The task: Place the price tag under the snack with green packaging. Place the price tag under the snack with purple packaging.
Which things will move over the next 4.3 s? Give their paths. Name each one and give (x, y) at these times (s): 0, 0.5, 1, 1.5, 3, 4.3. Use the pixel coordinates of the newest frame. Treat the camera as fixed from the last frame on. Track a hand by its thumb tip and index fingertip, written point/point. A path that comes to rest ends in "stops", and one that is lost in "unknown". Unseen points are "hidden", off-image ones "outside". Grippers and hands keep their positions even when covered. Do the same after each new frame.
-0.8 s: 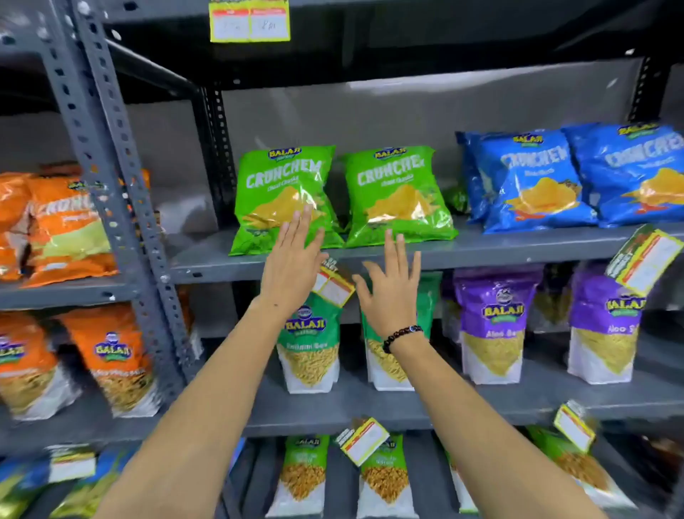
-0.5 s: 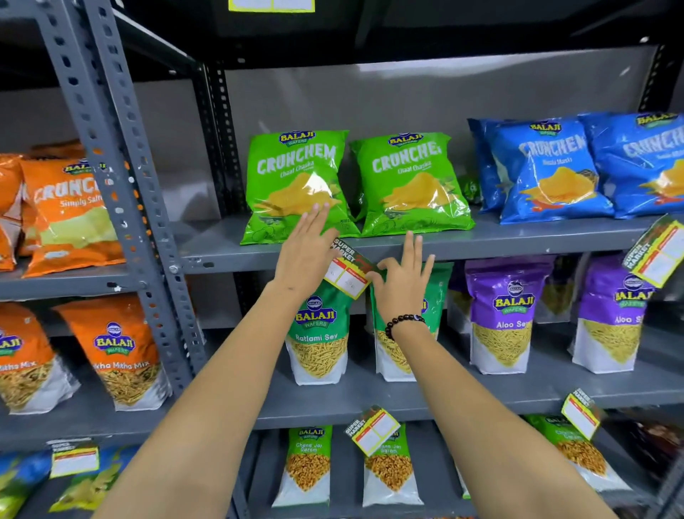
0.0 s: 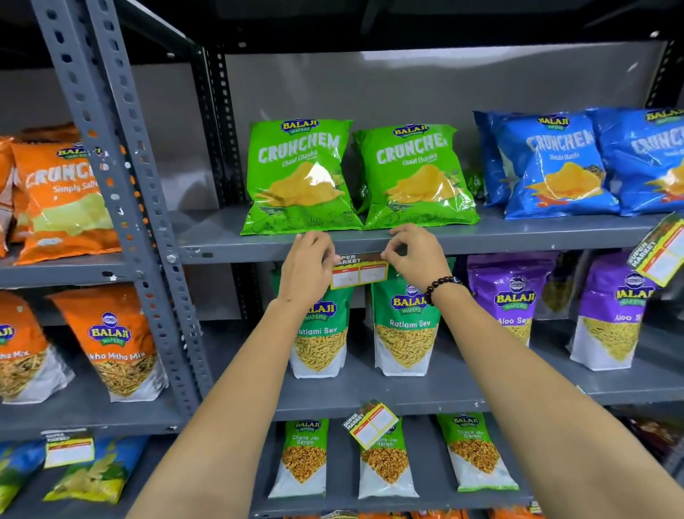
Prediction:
left hand: (334, 254)/(329, 259) (339, 238)/(329, 232) (356, 245)/(319, 208) (349, 416)/(337, 400) (341, 409)/(337, 413) (527, 403)/(516, 366)
right hand: (384, 252)/(388, 258) (381, 240)/(390, 236) (369, 250)/(395, 214) (386, 408)/(381, 392) (384, 406)/(386, 407) (575, 421)/(581, 400)

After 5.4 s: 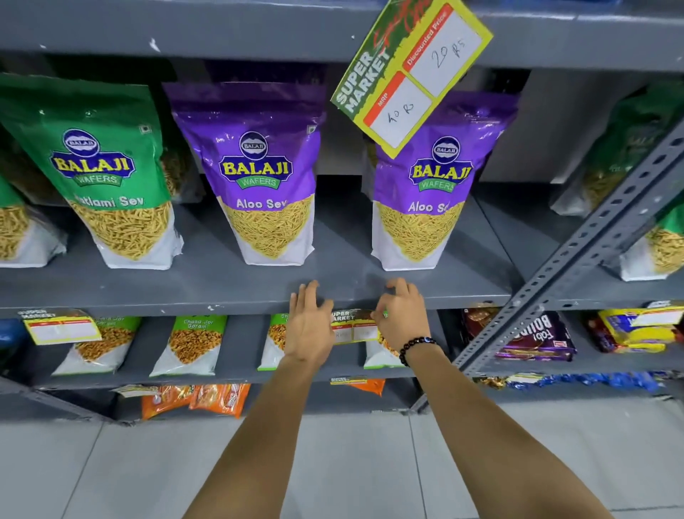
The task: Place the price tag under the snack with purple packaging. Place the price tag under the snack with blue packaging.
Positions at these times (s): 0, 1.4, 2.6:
yellow supermarket price tag: (353, 325) (357, 339) (357, 339)
yellow supermarket price tag: (411, 73) (411, 73) (392, 71)
left hand: (323, 314)/(324, 306) (347, 204)/(303, 159) outside/(313, 5)
right hand: (378, 311)/(381, 311) (403, 192)/(429, 153) (453, 16)/(460, 42)

